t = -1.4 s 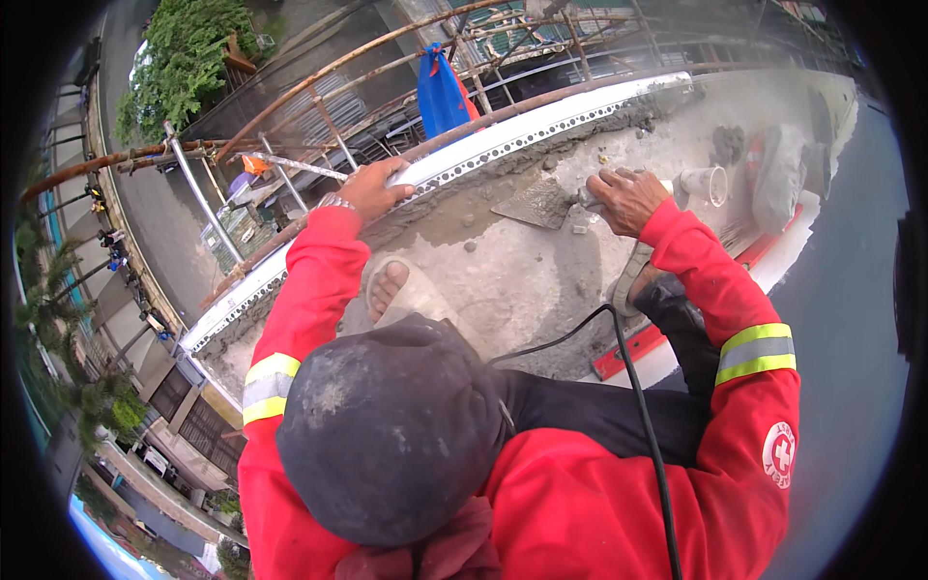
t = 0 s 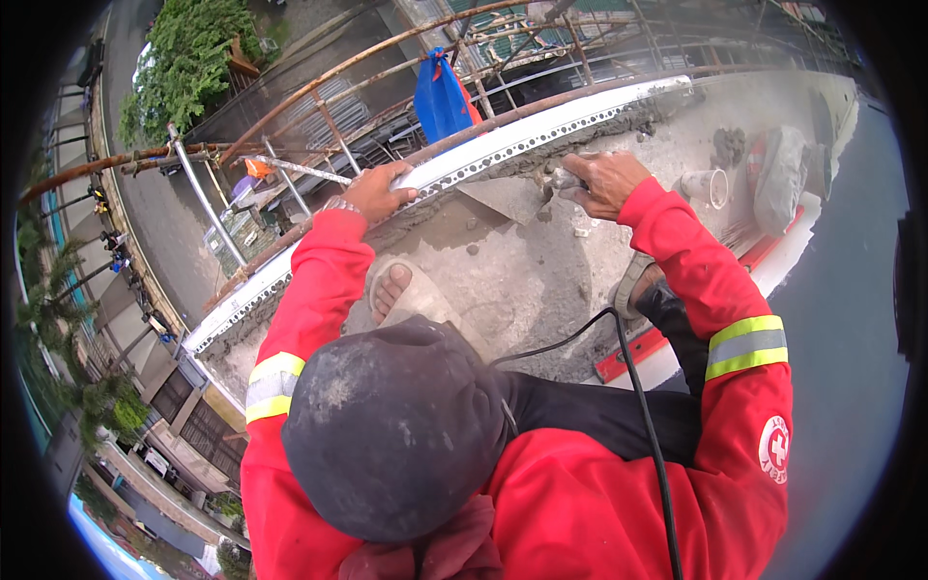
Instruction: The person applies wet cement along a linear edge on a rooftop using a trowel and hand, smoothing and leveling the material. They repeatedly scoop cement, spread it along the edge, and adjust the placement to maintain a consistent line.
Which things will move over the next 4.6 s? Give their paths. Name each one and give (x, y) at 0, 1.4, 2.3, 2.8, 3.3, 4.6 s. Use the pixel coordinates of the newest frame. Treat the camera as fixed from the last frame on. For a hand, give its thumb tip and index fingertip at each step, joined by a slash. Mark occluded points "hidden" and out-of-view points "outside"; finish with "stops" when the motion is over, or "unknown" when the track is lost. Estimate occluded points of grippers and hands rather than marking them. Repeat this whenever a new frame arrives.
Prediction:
metal pointing trowel: (539, 191) (555, 198) (554, 199) (554, 193) (553, 191) (575, 178)
right hand: (576, 189)/(576, 171) (580, 200)/(593, 186) (593, 215)/(592, 201) (599, 217)/(596, 200) (597, 214)/(593, 198) (607, 205)/(608, 190)

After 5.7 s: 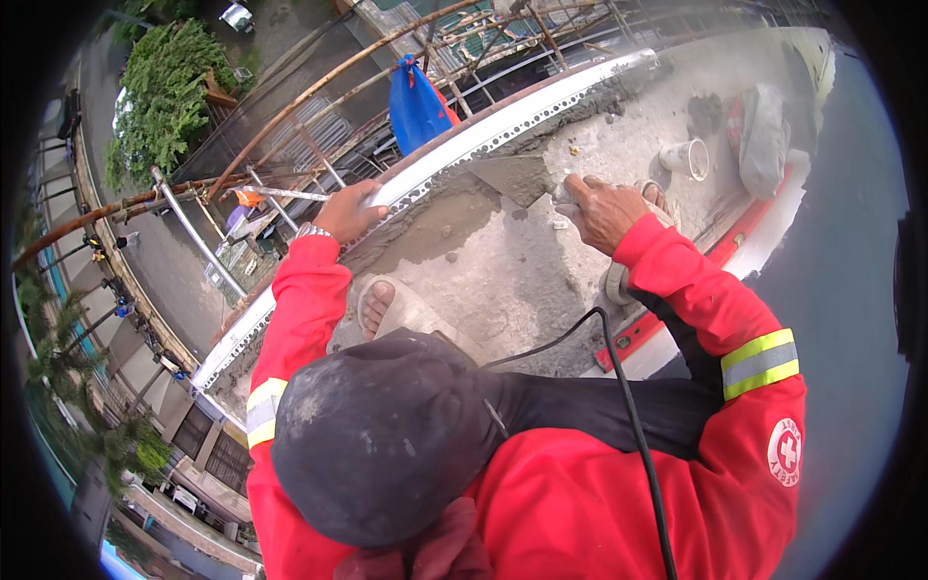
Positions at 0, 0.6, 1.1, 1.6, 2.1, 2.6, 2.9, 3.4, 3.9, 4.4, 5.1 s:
metal pointing trowel: (544, 186) (508, 194) (513, 178) (525, 175) (523, 179) (541, 165) (564, 161) (570, 155) (559, 165) (569, 161) (559, 155)
right hand: (572, 208)/(577, 191) (554, 222)/(536, 198) (557, 206)/(540, 184) (561, 202)/(553, 182) (564, 198)/(561, 184) (583, 189)/(574, 176) (604, 185)/(595, 171) (607, 177)/(601, 162) (590, 187)/(594, 171) (599, 185)/(601, 169) (592, 180)/(586, 168)

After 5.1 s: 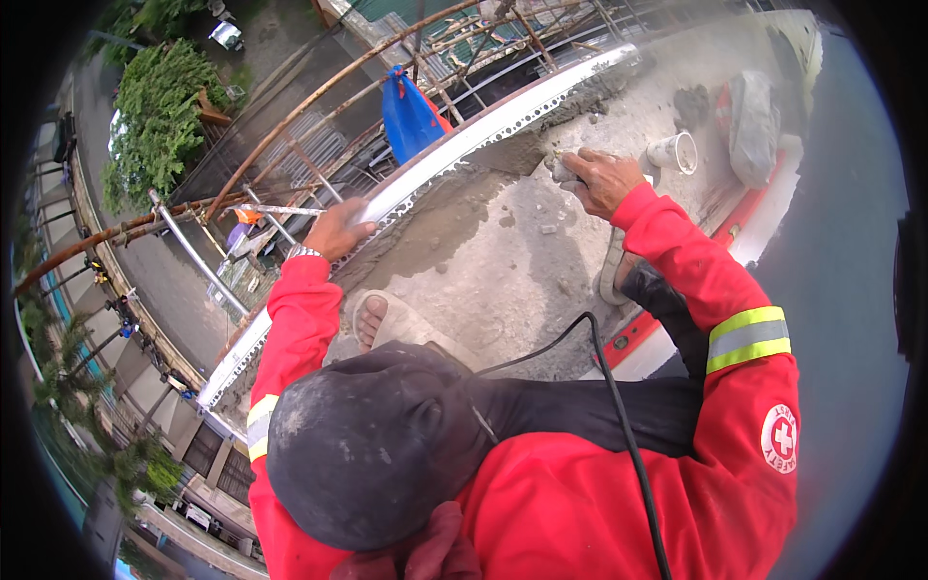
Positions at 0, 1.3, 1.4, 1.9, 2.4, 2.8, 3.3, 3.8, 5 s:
metal pointing trowel: (542, 159) (492, 215) (514, 210) (495, 221) (520, 203) (522, 200) (524, 189) (539, 177) (581, 158)
right hand: (577, 182)/(570, 170) (533, 249)/(527, 231) (547, 244)/(543, 226) (533, 255)/(529, 236) (545, 234)/(547, 219) (559, 230)/(554, 213) (558, 212)/(560, 195) (569, 197)/(571, 183) (608, 181)/(607, 163)

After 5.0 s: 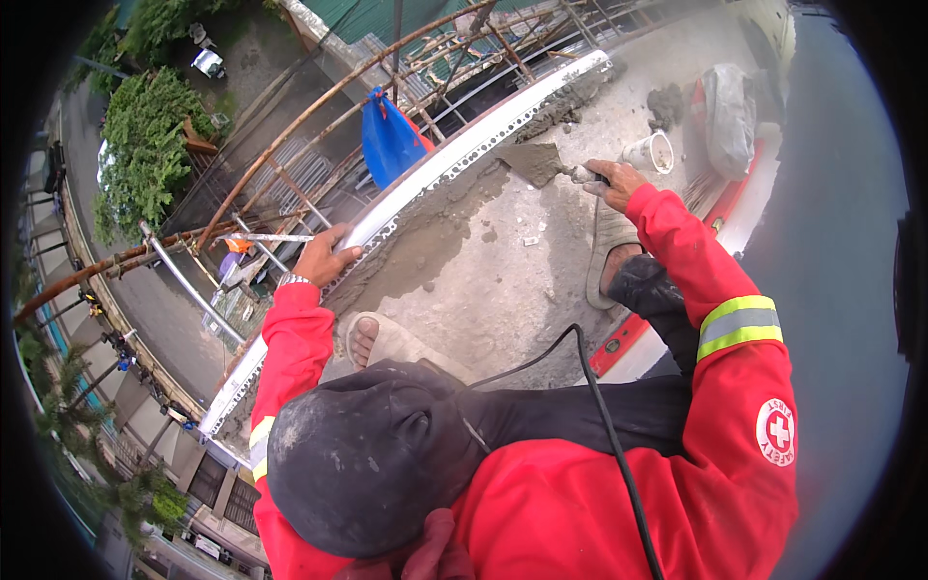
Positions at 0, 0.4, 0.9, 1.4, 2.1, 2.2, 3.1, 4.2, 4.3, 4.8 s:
metal pointing trowel: (558, 168) (585, 152) (495, 257) (485, 259) (532, 227) (540, 216) (537, 163) (539, 157) (539, 161) (542, 178)
right hand: (586, 189)/(584, 171) (612, 179)/(607, 158) (519, 258)/(517, 241) (503, 243)/(515, 262) (549, 211)/(559, 228) (560, 207)/(569, 214) (585, 187)/(565, 173) (576, 194)/(568, 180) (579, 197)/(569, 178) (562, 196)/(570, 181)

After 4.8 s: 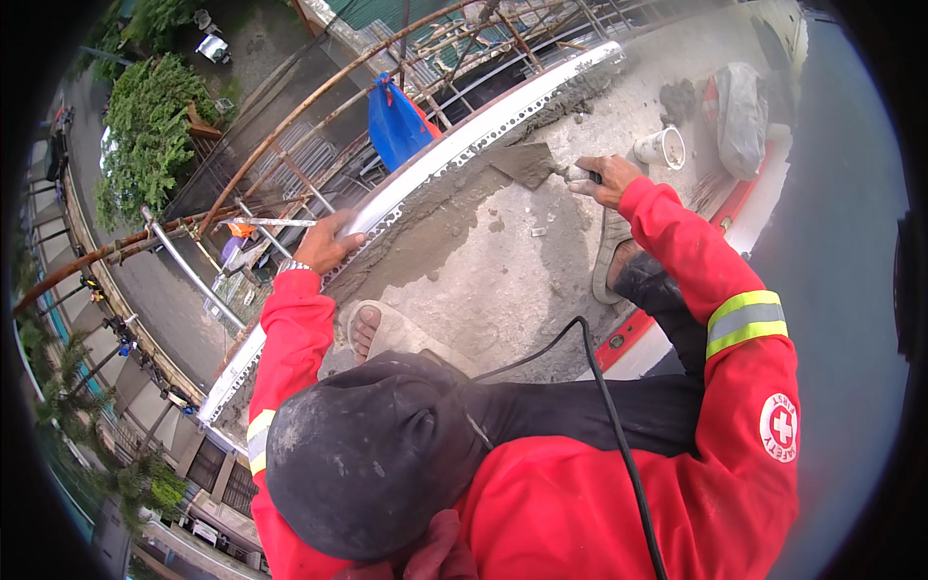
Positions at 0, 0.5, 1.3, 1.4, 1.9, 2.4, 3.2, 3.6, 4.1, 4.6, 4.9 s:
metal pointing trowel: (551, 168) (542, 181) (554, 174) (554, 179) (525, 201) (531, 164) (539, 156) (552, 157) (569, 154) (579, 161) (539, 186)
right hand: (572, 188)/(580, 172) (561, 193)/(568, 189) (571, 191)/(588, 186) (573, 194)/(589, 192) (548, 224)/(559, 213) (571, 179)/(566, 162) (566, 168)/(571, 152) (579, 171)/(583, 154) (586, 170)/(600, 164) (595, 177)/(606, 176) (555, 231)/(553, 205)

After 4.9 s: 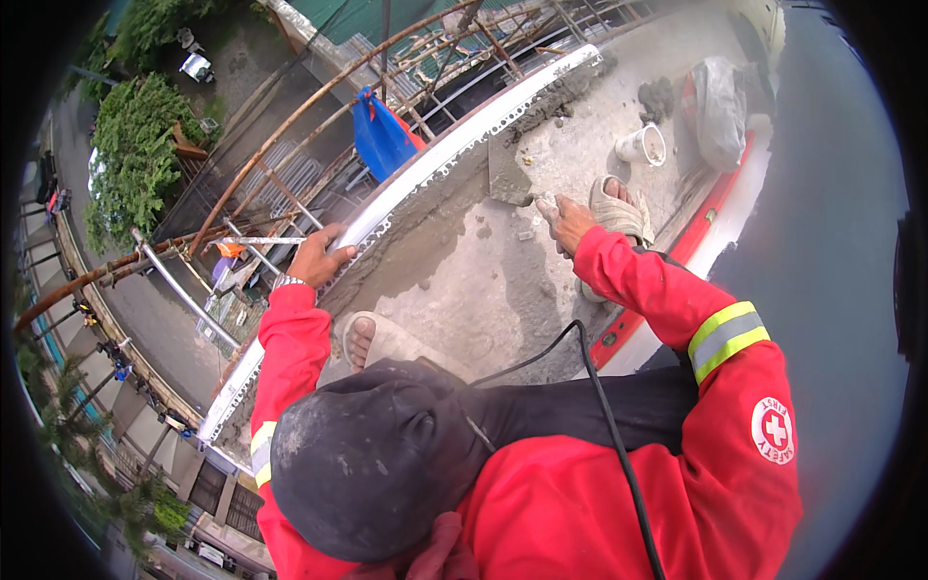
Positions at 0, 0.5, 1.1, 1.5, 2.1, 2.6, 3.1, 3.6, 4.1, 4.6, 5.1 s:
metal pointing trowel: (523, 191) (508, 204) (452, 276) (453, 259) (445, 243) (572, 154) (528, 220) (517, 223) stops
left hand: (352, 252)/(347, 233) (353, 251)/(347, 233) (357, 250)/(350, 233) (309, 302)/(299, 283) (301, 312)/(290, 291) (316, 292)/(304, 280) (337, 258)/(323, 262) (326, 278)/(308, 267) (322, 276)/(307, 270) (328, 276)/(307, 267) (319, 281)/(297, 270)
right hand: (542, 235)/(538, 209) (516, 234)/(527, 231) (486, 295)/(501, 275) (495, 278)/(502, 252) (498, 236)/(479, 217) (645, 155)/(633, 132) (582, 223)/(565, 205) (557, 227)/(541, 201) (715, 125)/(714, 125) (698, 115)/(702, 106) (689, 110)/(690, 108)

